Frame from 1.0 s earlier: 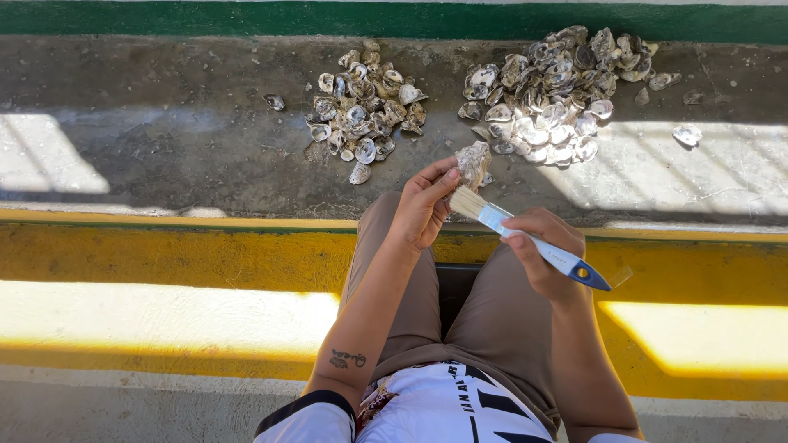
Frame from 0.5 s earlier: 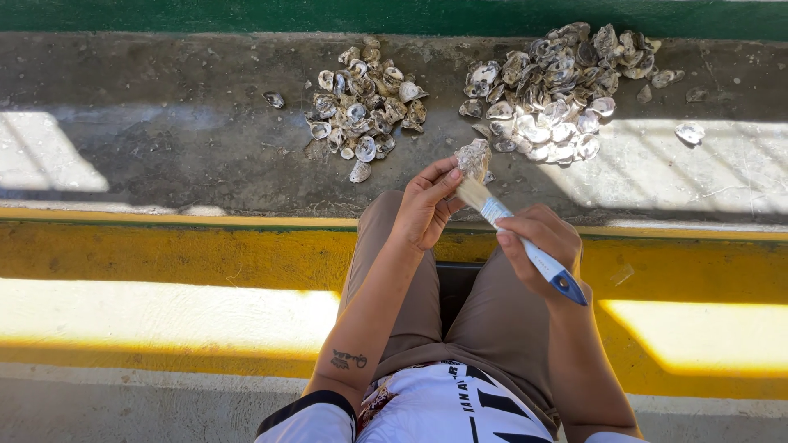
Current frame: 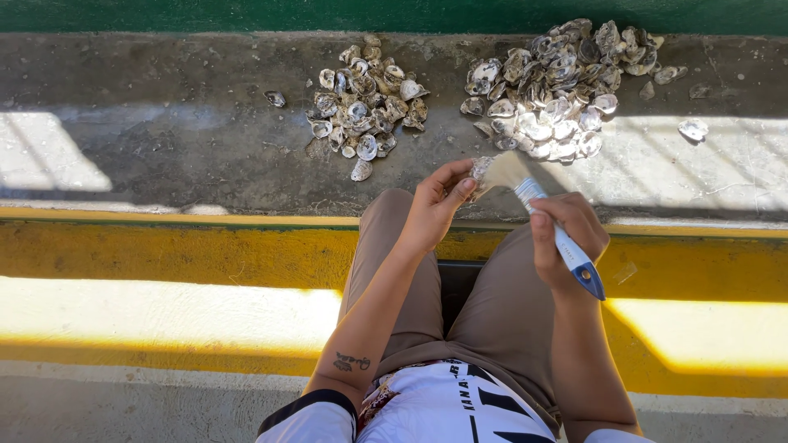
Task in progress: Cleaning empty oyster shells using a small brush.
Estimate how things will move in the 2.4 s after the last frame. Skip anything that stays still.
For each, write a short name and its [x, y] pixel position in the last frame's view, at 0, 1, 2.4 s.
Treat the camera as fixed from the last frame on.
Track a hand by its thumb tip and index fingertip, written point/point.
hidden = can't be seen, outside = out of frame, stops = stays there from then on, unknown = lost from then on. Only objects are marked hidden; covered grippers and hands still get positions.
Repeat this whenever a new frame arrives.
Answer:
small brush with blue and white handle: [552, 223] [539, 207] [489, 177]
speckled oyster shell: [483, 174] [469, 159] hidden
left hand: [470, 182]/[476, 165] [460, 177]/[458, 157] [430, 197]/[424, 179]
right hand: [537, 207]/[539, 201] [525, 194]/[527, 189] [480, 189]/[483, 178]

